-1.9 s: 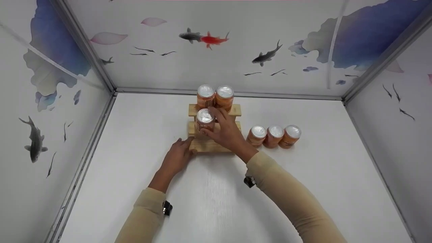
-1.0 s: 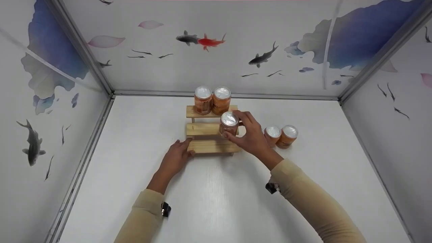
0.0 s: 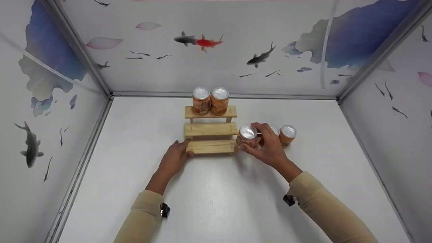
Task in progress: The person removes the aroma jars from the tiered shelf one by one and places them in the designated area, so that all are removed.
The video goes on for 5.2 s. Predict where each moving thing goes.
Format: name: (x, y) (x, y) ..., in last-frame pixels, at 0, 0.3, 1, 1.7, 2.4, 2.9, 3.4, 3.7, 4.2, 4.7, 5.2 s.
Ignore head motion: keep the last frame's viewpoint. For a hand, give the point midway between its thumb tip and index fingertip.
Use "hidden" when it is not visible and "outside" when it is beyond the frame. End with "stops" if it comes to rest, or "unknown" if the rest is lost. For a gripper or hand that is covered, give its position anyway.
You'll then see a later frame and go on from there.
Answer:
orange aroma jar with silver lid: (246, 137) (248, 142) (252, 149) stops
right hand: (249, 136) (251, 141) (255, 150) (256, 151) (258, 151) (258, 140) (250, 126) (245, 119) (238, 111) (232, 105) (225, 99)

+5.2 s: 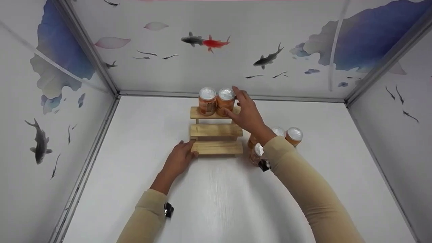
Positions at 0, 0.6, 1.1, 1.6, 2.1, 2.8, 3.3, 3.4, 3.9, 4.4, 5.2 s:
orange aroma jar with silver lid: (225, 101) (225, 101) (226, 102) (230, 102) (243, 109) (268, 124) (281, 133) (283, 135) (286, 143) (285, 148) (281, 154)
right hand: (231, 100) (229, 99) (230, 99) (235, 100) (247, 106) (272, 122) (284, 131) (286, 133) (288, 141) (287, 147) (282, 153)

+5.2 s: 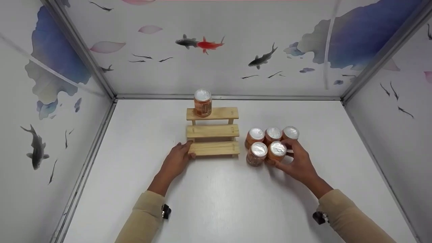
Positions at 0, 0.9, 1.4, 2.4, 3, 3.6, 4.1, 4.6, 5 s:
orange aroma jar with silver lid: (203, 103) (203, 103) (203, 103) (203, 103) (203, 103) (203, 102) (203, 102) (207, 102) (216, 103)
right hand: (278, 152) (278, 151) (277, 139) (233, 112) (217, 105) (207, 101) (206, 99) (210, 100) (218, 101)

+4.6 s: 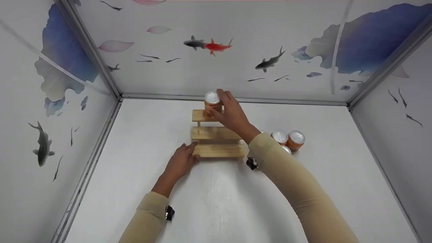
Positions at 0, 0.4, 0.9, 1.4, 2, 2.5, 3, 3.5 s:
orange aroma jar with silver lid: (213, 104) (223, 105) (244, 110) (265, 119) (292, 132) (303, 140) (306, 145) (304, 153)
right hand: (216, 101) (225, 103) (247, 107) (270, 117) (296, 130) (307, 138) (310, 144) (307, 151)

